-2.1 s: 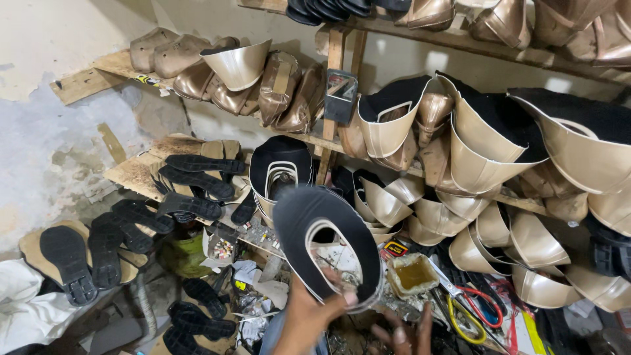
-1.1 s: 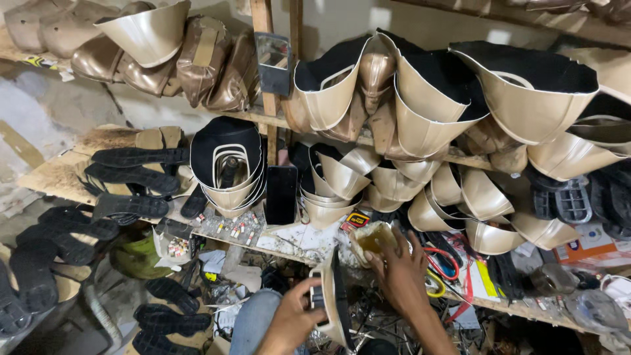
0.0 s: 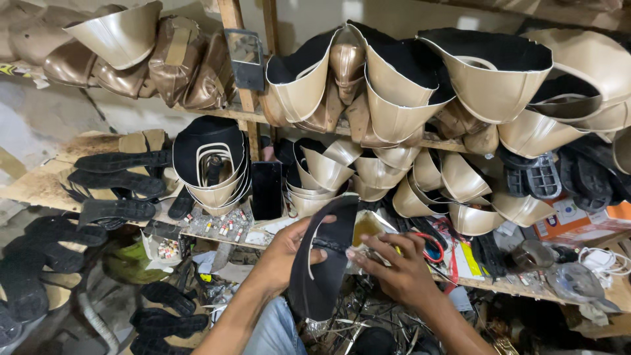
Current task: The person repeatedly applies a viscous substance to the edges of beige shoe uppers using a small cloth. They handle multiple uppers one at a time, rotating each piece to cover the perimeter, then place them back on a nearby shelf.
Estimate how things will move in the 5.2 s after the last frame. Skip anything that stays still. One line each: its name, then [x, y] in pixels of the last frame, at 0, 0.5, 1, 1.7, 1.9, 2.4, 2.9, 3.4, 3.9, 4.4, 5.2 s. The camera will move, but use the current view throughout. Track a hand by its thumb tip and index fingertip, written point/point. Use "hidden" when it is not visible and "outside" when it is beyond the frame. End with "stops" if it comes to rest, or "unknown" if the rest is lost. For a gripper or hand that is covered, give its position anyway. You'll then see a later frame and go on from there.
beige shoe upper with black lining: [321, 256] [304, 252] [286, 214] [293, 273] [286, 279] [257, 287] [297, 289] [300, 277] [293, 291] [291, 289] [306, 276]
left hand: [328, 258]/[334, 220] [316, 251]/[321, 219] [311, 265]/[318, 225] [311, 265]/[319, 225] [308, 264]/[312, 229] [309, 286]/[318, 250] [308, 254]/[303, 228] [314, 254]/[316, 232] [311, 248]/[309, 225] [303, 237]/[296, 218] [314, 251]/[311, 230]
right hand: [377, 260]/[353, 252] [365, 267]/[349, 259] [357, 237]/[364, 226] [364, 266]/[340, 258] [365, 277]/[336, 269] [369, 252]/[357, 226] [353, 236]/[358, 229] [355, 258]/[341, 238] [360, 267]/[334, 255] [331, 283]/[340, 244] [346, 256]/[335, 238]

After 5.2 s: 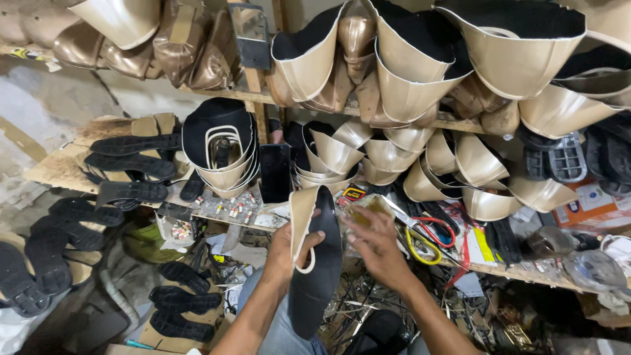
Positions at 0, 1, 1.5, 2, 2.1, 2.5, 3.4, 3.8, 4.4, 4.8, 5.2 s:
beige shoe upper with black lining: [314, 258] [288, 269] [298, 258] [299, 258] [299, 254] [303, 254] [279, 249] [285, 250] [275, 249] [280, 270] [280, 259]
left hand: [322, 234]/[320, 213] [323, 236]/[323, 210] [318, 233]/[314, 239] [311, 245]/[314, 240] [314, 240]/[316, 236] [317, 238]/[319, 236] [313, 253]/[315, 251] [318, 255]/[320, 255] [310, 245]/[306, 249] [312, 245]/[301, 266] [312, 241]/[303, 263]
right hand: [354, 239]/[344, 221] [365, 251]/[342, 238] [332, 252]/[347, 214] [361, 217]/[365, 215] [353, 232]/[350, 227] [362, 250]/[332, 232] [362, 239]/[369, 221] [365, 255]/[336, 235] [368, 253]/[343, 237] [357, 224]/[367, 215] [356, 241]/[343, 222]

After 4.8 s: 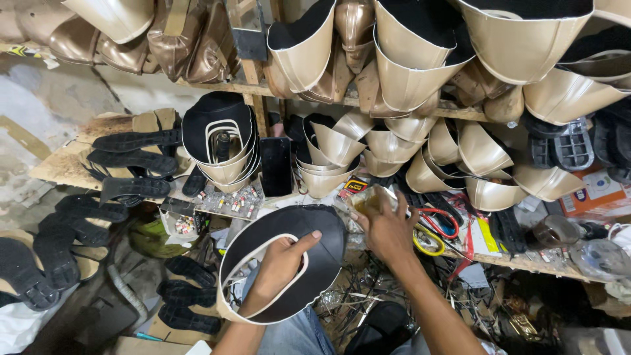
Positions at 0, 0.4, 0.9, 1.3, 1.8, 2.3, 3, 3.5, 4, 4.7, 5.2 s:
beige shoe upper with black lining: [282, 262] [282, 252] [286, 251] [278, 250] [302, 243] [307, 244] [292, 242] [300, 229] [306, 233] [298, 231] [264, 225]
left hand: [314, 237]/[303, 258] [314, 233]/[306, 255] [318, 226]/[313, 248] [302, 214]/[306, 237] [320, 233]/[323, 222] [326, 230]/[326, 238] [314, 237]/[311, 226] [316, 219]/[310, 208] [320, 218]/[313, 219] [326, 236]/[337, 226] [285, 206]/[277, 200]
right hand: [359, 216]/[369, 207] [358, 232]/[345, 214] [369, 237]/[349, 217] [359, 249]/[340, 231] [363, 230]/[369, 204] [366, 236]/[352, 206] [363, 230]/[371, 212] [352, 249]/[334, 223] [357, 255]/[332, 242] [366, 239]/[352, 213] [323, 283]/[371, 230]

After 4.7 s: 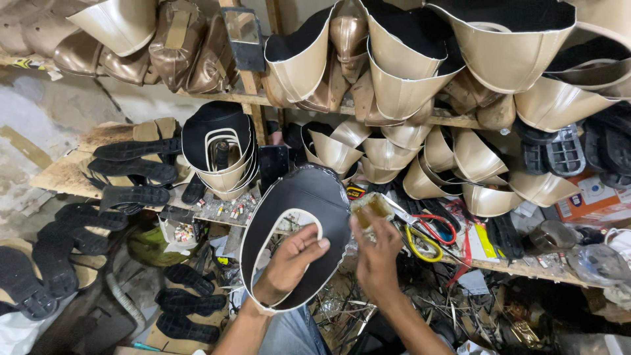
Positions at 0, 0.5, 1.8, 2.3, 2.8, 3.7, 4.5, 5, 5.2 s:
beige shoe upper with black lining: [296, 239] [262, 233] outside outside hidden hidden hidden hidden hidden
beige shoe upper with black lining: [218, 145] [218, 145] [218, 145] [218, 145] [218, 145] [209, 128] [294, 256] [298, 283] [316, 234]
left hand: [324, 244]/[335, 233] [283, 214]/[276, 207] outside outside [204, 160]/[192, 158] [176, 121]/[179, 123] [308, 271]/[315, 266] [315, 266]/[309, 236] [318, 261]/[312, 229]
right hand: [364, 246]/[350, 220] [321, 290]/[369, 237] [373, 263]/[396, 237] unknown

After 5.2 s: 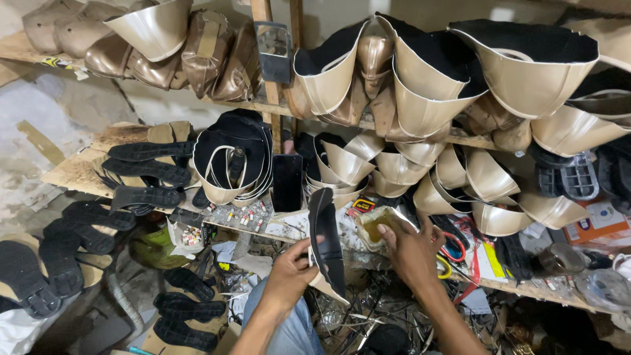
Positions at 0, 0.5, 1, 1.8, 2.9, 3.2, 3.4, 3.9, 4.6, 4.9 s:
beige shoe upper with black lining: [326, 245] [331, 226] [331, 213] [338, 228] [341, 275] [343, 270] [335, 260] [323, 261] [328, 259] [323, 269]
left hand: [327, 272]/[322, 239] [333, 263]/[337, 237] [341, 265]/[341, 223] [335, 272]/[342, 233] [329, 262]/[338, 228] [327, 267]/[339, 231] [328, 257]/[335, 227] [326, 269]/[332, 235] [320, 265]/[308, 227] [321, 261]/[314, 223]
right hand: [382, 229]/[383, 223] [380, 252]/[371, 225] [383, 251]/[385, 237] [386, 266]/[367, 254] [375, 278]/[357, 274] [387, 266]/[368, 259] [369, 281]/[352, 274] [378, 267]/[353, 257] [366, 240]/[375, 230] [371, 248]/[366, 238]

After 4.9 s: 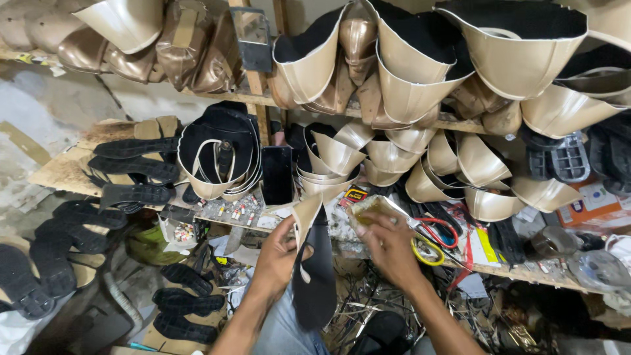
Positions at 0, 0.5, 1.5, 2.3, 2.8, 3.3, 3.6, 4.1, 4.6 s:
beige shoe upper with black lining: [313, 260] [299, 270] [281, 278] [301, 275] [303, 277] [284, 259] [296, 252] [300, 254] [287, 250]
left hand: [313, 252]/[306, 215] [309, 243]/[302, 206] [312, 243]/[302, 209] [313, 258]/[302, 239] [318, 253]/[320, 239] [300, 231]/[291, 226] [317, 250]/[313, 244] [317, 255]/[325, 243] [311, 247]/[317, 236]
right hand: [363, 237]/[358, 227] [357, 263]/[336, 249] [361, 269]/[333, 249] [363, 221]/[373, 219] [364, 249]/[336, 233] [351, 267]/[339, 242] [355, 238]/[361, 211] [357, 242]/[348, 230] [366, 258]/[343, 246]

